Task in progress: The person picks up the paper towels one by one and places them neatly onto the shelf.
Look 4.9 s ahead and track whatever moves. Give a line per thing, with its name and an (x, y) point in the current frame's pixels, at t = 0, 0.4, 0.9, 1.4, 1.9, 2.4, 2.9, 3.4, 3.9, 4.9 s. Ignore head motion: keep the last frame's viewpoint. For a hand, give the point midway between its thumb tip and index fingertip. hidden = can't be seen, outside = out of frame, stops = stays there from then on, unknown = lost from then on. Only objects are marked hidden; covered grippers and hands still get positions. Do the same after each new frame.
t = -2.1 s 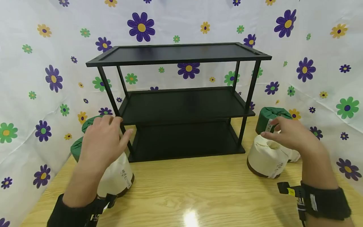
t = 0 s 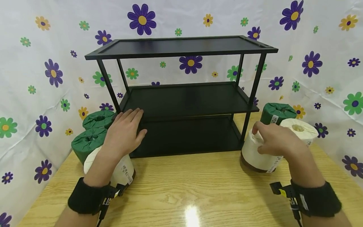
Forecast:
cream-wrapped paper roll with brown base: (261, 152) (241, 150) (231, 143) (229, 137) (224, 133) (221, 130) stops
right hand: (245, 141) (230, 143) (222, 139) (218, 132) (212, 128) (208, 123) (211, 115) (220, 121) (220, 122) (223, 122)

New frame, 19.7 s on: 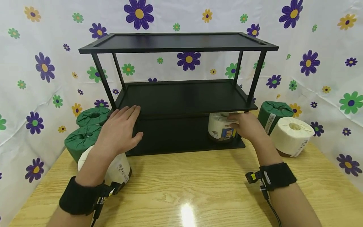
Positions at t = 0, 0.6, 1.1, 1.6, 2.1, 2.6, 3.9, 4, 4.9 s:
cream-wrapped paper roll with brown base: (292, 136) (292, 136) (292, 136) (292, 136) (286, 138) (283, 139) (239, 151) (232, 152) (197, 139)
right hand: (221, 122) (220, 122) (226, 121) (264, 119) (268, 126) (269, 125) (223, 138) (216, 140) (193, 140)

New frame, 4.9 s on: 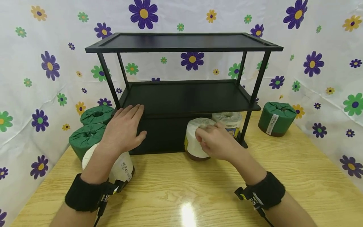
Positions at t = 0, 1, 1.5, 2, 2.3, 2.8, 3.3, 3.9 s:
cream-wrapped paper roll with brown base: (201, 139) (194, 129) stops
right hand: (196, 139) (188, 121) (195, 122) (193, 123) (192, 122) (195, 121) (197, 122) (194, 124)

